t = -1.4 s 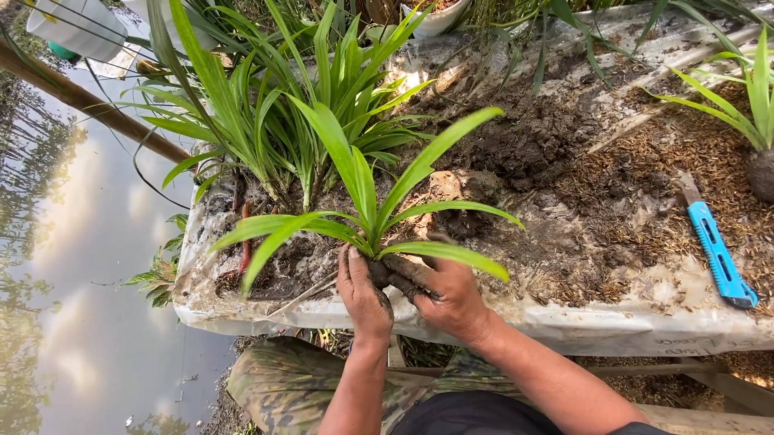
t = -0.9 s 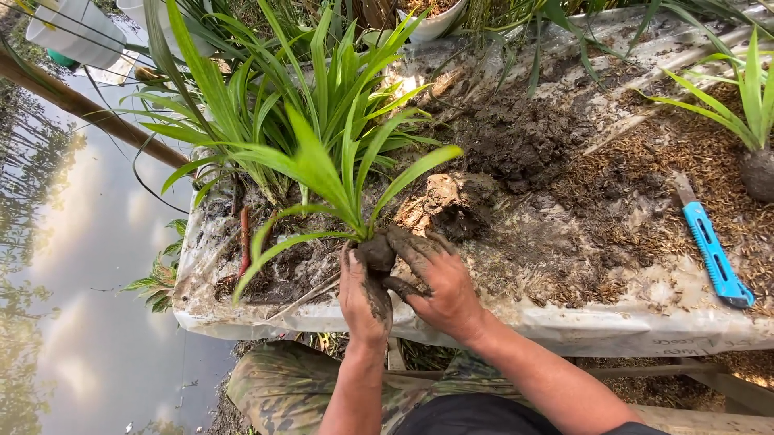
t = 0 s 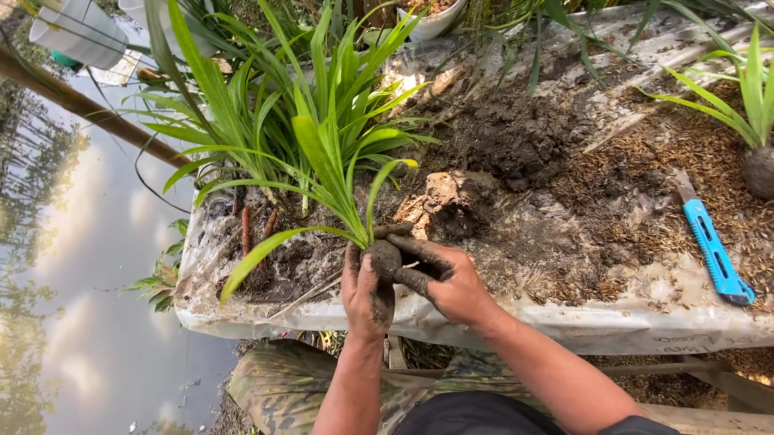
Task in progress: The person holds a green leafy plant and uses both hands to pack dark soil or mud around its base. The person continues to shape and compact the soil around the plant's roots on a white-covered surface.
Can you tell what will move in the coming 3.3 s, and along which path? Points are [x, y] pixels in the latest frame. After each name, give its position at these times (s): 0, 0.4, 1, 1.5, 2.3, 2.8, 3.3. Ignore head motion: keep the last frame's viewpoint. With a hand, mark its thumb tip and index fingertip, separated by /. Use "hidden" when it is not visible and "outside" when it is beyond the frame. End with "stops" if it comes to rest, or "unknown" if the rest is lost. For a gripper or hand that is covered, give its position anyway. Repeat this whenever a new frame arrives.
green leafy plant with mud root ball: [366, 236] [366, 235] [365, 236] [367, 235] [364, 237] [360, 227] [356, 258]
left hand: [365, 258]/[365, 234] [358, 258]/[362, 233] [358, 258]/[356, 233] [365, 252]/[365, 233] [381, 260]/[365, 236] [378, 257]/[359, 235] [359, 271]/[387, 244]
right hand: [394, 277]/[391, 244] [398, 276]/[401, 250] [401, 276]/[395, 252] [391, 283]/[400, 235] [407, 272]/[398, 240] [392, 274]/[398, 230] [400, 291]/[398, 247]

